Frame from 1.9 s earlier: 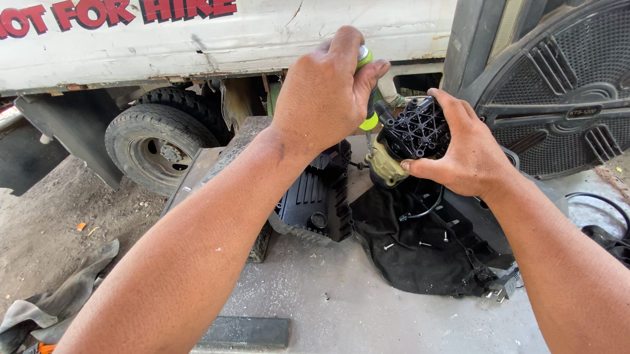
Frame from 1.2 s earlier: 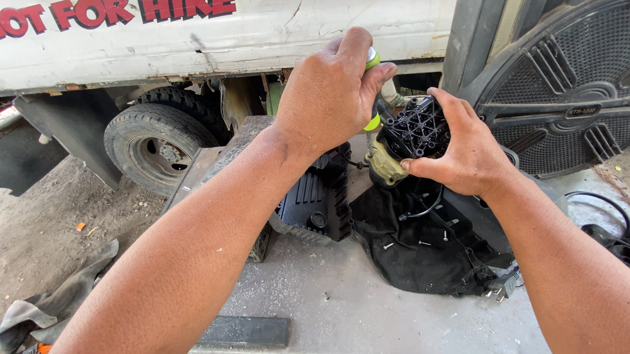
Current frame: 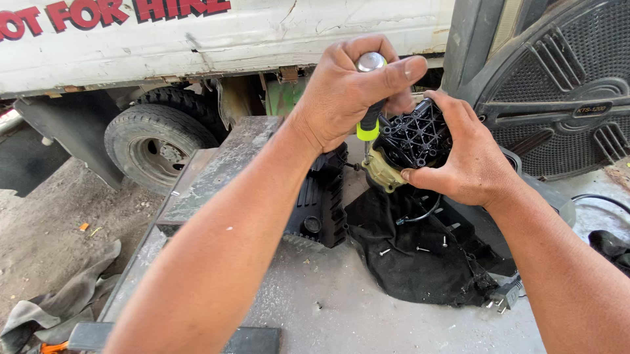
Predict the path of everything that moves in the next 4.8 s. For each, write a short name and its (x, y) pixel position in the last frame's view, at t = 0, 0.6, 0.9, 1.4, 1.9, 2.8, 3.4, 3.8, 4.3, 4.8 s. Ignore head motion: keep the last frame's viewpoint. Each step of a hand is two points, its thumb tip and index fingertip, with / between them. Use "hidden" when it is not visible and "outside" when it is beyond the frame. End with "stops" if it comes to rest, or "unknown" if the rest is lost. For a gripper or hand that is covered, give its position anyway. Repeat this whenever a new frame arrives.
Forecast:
green and black screwdriver: (369, 118) (364, 120) (365, 113) (328, 153) (369, 251) (376, 277) (371, 284) (364, 284) (340, 226) (365, 210)
motor and pump assembly: (406, 148) (400, 148) (403, 148) (410, 167) (415, 222) (407, 238) (410, 242) (403, 237) (398, 230) (406, 236)
left hand: (420, 68)/(404, 81) (400, 47)/(380, 76) (391, 67)/(371, 72) (355, 147)/(345, 145) (383, 242)/(388, 236) (383, 304)/(373, 275) (375, 311)/(370, 281) (354, 311)/(353, 289) (350, 241)/(333, 214) (374, 225)/(360, 201)
right hand: (411, 176)/(433, 90) (404, 175)/(429, 93) (406, 174)/(430, 93) (411, 192)/(449, 113) (415, 264)/(474, 207) (413, 301)/(475, 237) (382, 242)/(408, 196) (376, 233)/(413, 181) (400, 213)/(407, 189) (428, 207)/(421, 219)

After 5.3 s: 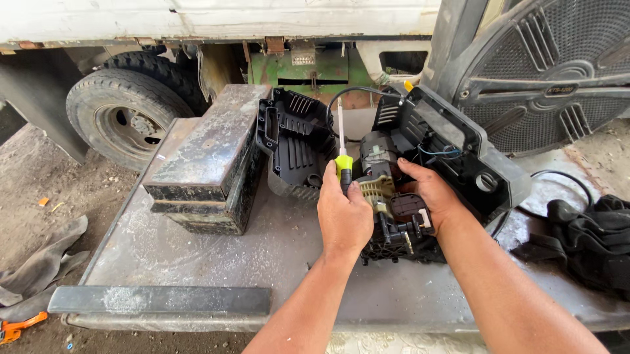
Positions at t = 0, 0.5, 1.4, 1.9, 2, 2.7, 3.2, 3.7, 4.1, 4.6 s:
green and black screwdriver: (344, 165) (349, 165) (368, 206) (366, 206) (367, 205) (364, 201) (362, 200) (363, 201) (369, 204) (364, 206)
motor and pump assembly: (386, 192) (385, 178) (384, 178) (382, 179) (381, 178) stops
left hand: (353, 183)/(332, 160) (347, 190)/(344, 162) (367, 231)/(360, 220) (367, 230)/(358, 220) (365, 231)/(358, 219) (363, 236)/(356, 205) (358, 238)/(360, 201) (359, 235)/(362, 202) (367, 223)/(363, 198) (358, 247)/(362, 206)
right hand: (402, 158)/(385, 175) (389, 144)/(378, 150) (398, 145)/(385, 154) (396, 146)/(383, 156) (396, 145)/(382, 156) (390, 149)/(372, 162) stops

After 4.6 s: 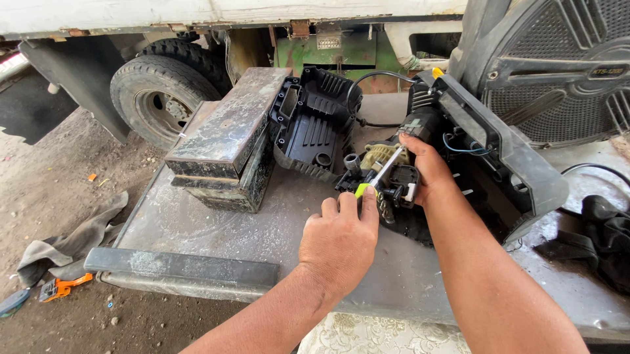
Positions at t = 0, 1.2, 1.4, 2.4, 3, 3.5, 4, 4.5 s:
left hand: (358, 230)/(364, 189) (359, 216)/(358, 191) (357, 215)/(356, 187) (364, 214)/(358, 200) (363, 220)/(359, 198) stops
right hand: (402, 134)/(381, 148) (404, 133)/(383, 148) (418, 131)/(390, 142) (411, 131)/(384, 149) stops

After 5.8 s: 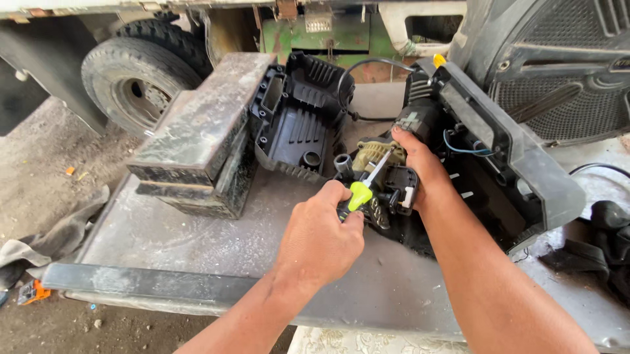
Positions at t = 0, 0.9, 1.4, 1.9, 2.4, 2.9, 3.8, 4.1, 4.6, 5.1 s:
green and black screwdriver: (358, 195) (340, 160) (359, 184) (367, 202) stops
motor and pump assembly: (386, 161) (379, 173) (419, 195) (406, 192) (392, 144) (393, 136) (394, 142) (399, 145) (395, 152) (404, 158)
left hand: (358, 212)/(349, 199) (334, 182)/(333, 162) (377, 208)/(373, 184) (392, 141)/(401, 154) (371, 118)/(375, 107) (369, 113)/(374, 105) (377, 128)/(375, 110) (379, 124)/(380, 107) (373, 130)/(380, 119) (393, 138)/(371, 112)
right hand: (397, 129)/(372, 148) (400, 189)/(389, 190) (474, 191)/(467, 189) (444, 191)/(453, 198) (444, 145)/(432, 138) (420, 136)/(430, 121) (403, 138)/(409, 104) (412, 138)/(407, 120) (427, 140)/(412, 126) (434, 160)/(442, 155)

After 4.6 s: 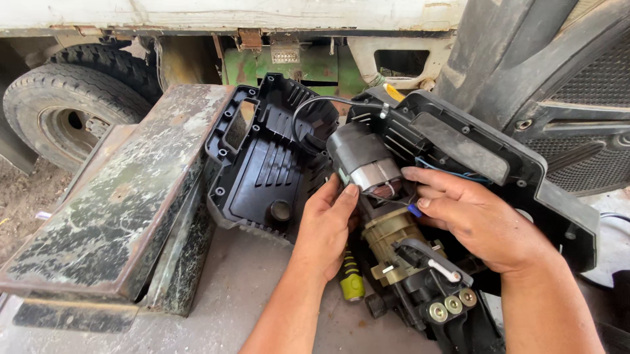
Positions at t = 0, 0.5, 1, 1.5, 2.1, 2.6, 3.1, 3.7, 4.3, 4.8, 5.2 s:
green and black screwdriver: (348, 270) (348, 270) (348, 270) (348, 270) (348, 270) (348, 270) (348, 270) (302, 228) (318, 171) (368, 139) (337, 160)
motor and pump assembly: (392, 228) (408, 259) (405, 279) outside outside outside outside hidden hidden hidden hidden
black housing half with yellow tab: (471, 172) (471, 172) (475, 183) (468, 189) (463, 191) (464, 191) (454, 190) (459, 191) (502, 209) (515, 210) (482, 209)
left hand: (356, 186)/(363, 169) (382, 196)/(351, 159) (407, 201)/(338, 161) (384, 220)/(305, 171) (375, 215)/(322, 177) (381, 213)/(332, 175) (334, 207)/(322, 196) (297, 252)/(288, 237) (328, 221)/(315, 197) (379, 159)/(379, 151) (349, 181)/(346, 176)
right hand: (425, 200)/(402, 178) (442, 236)/(446, 221) (499, 163)/(520, 148) (520, 155)/(532, 180) (517, 163)/(526, 181) (517, 162)/(533, 173) (510, 161)/(531, 165) (505, 163)/(527, 145) (549, 171)/(561, 134) (544, 173)/(555, 152) (524, 166)/(529, 143)

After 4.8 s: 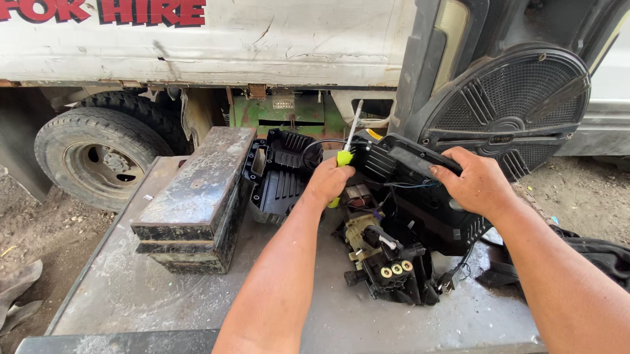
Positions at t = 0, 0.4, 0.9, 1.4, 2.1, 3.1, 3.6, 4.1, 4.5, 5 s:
green and black screwdriver: (344, 159) (325, 172) (317, 187) (322, 180) (322, 184) (337, 187) (335, 192) (335, 196) (331, 194) (326, 199)
black housing half with yellow tab: (423, 192) (407, 192) (403, 198) (403, 192) (406, 192) (405, 195) stops
left hand: (350, 170)/(351, 166) (333, 182)/(330, 181) (326, 201)/(308, 188) (325, 197)/(321, 179) (325, 203)/(321, 192) (330, 213)/(326, 198) (330, 207)/(327, 198) (335, 213)/(327, 206) (331, 210)/(322, 200) (321, 195)/(325, 201)
right hand: (434, 170)/(441, 161) (424, 167)/(427, 156) (390, 167)/(409, 153) (373, 160)/(374, 141) (377, 169)/(374, 144) (373, 171)/(361, 143) stops

